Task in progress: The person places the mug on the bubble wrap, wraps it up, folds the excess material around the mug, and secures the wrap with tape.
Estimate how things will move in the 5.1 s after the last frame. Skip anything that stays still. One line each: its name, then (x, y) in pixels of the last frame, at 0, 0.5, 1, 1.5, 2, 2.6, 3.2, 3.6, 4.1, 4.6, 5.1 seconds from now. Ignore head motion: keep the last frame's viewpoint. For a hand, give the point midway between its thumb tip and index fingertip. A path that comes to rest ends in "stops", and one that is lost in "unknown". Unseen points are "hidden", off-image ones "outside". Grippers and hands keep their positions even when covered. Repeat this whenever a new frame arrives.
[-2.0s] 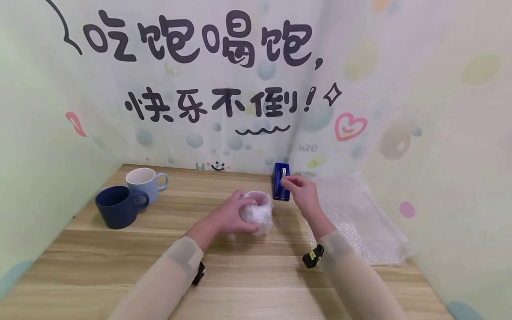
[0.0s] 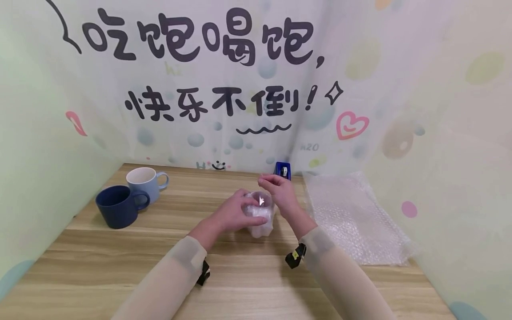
left hand: (263, 213) (263, 213) (263, 212) (264, 212) (263, 208) (263, 211) (257, 203) (253, 190) (242, 196) (241, 205) (243, 203)
right hand: (258, 180) (257, 185) (261, 184) (257, 191) (258, 191) (257, 192) (269, 186) (261, 222) (270, 218) (275, 212) (275, 209)

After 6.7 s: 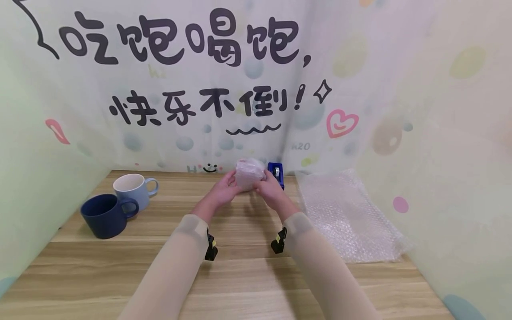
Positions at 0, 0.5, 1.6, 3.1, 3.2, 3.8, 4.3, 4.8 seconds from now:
clear bubble wrap sheet: (350, 217) (350, 217) (350, 217) (228, 219) (224, 235) (229, 244) stops
left hand: (238, 177) (232, 189) (207, 218) (177, 191) (188, 210) (189, 243) (187, 243) (140, 191)
right hand: (258, 177) (270, 187) (329, 227) (264, 251) (264, 258) (269, 244) unknown

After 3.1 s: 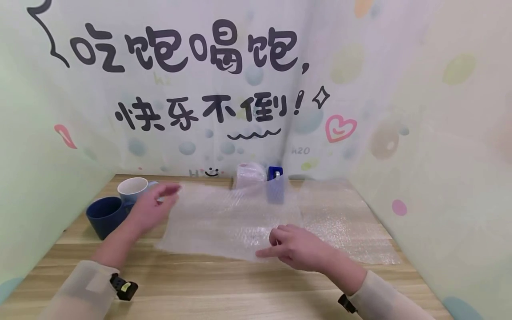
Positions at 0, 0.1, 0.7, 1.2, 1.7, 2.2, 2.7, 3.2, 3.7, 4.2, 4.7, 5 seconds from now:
dark blue mug: (106, 216) (106, 216) (106, 216) (106, 216) (106, 216) (107, 217) (107, 216) (127, 205) (213, 200) (241, 216) stops
clear bubble wrap sheet: (230, 220) (226, 236) (231, 246) stops
left hand: (180, 193) (190, 212) (191, 245) (190, 244) (144, 193) (103, 208) (103, 212) (127, 199) (212, 195) (240, 210) stops

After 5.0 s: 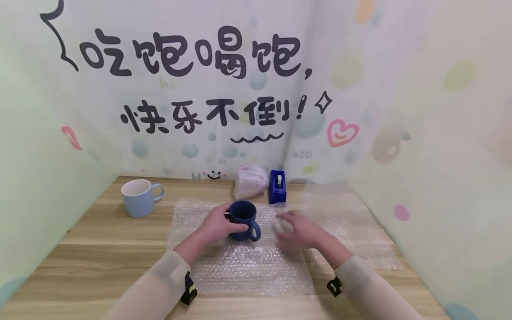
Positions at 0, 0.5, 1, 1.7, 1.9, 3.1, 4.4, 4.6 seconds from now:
clear bubble wrap sheet: (234, 249) (235, 250) (236, 249) (235, 250) (236, 251) (239, 252) (244, 253) (246, 253)
right hand: (277, 223) (286, 212) (267, 204) (247, 222) (247, 224) (248, 225) (249, 221) (247, 217)

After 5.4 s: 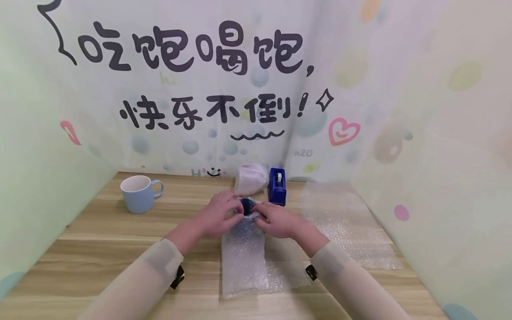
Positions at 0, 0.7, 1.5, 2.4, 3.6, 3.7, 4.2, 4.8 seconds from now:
clear bubble wrap sheet: (250, 251) (256, 251) (257, 252) (255, 245) (234, 233) (242, 228) (246, 222) (244, 223)
left hand: (241, 215) (244, 217) (245, 220) (246, 219) (246, 214) (244, 208) (241, 204) (240, 199)
right hand: (252, 216) (253, 215) (252, 217) (250, 290) (240, 229) (240, 215) (244, 200) (248, 221)

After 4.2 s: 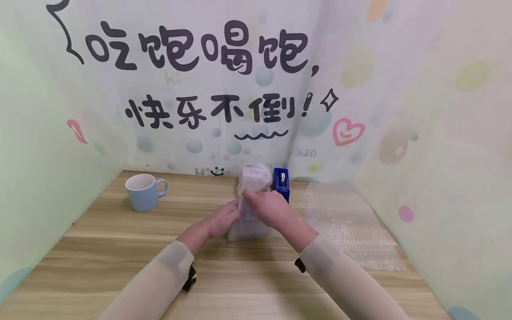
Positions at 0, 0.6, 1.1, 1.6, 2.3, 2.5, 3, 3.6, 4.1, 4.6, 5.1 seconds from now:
clear bubble wrap sheet: (250, 221) (248, 223) (251, 226) (252, 225) (257, 224) (257, 225) (261, 242) (262, 242) (260, 238) (256, 222) (255, 221)
left hand: (245, 204) (244, 199) (248, 217) (247, 222) (247, 223) (248, 223) (246, 215) (256, 216) (256, 217) (254, 214) (252, 215)
right hand: (248, 199) (252, 220) (250, 221) (249, 221) (255, 212) (258, 212) (262, 217) (261, 222) (269, 244) (258, 216) (260, 214)

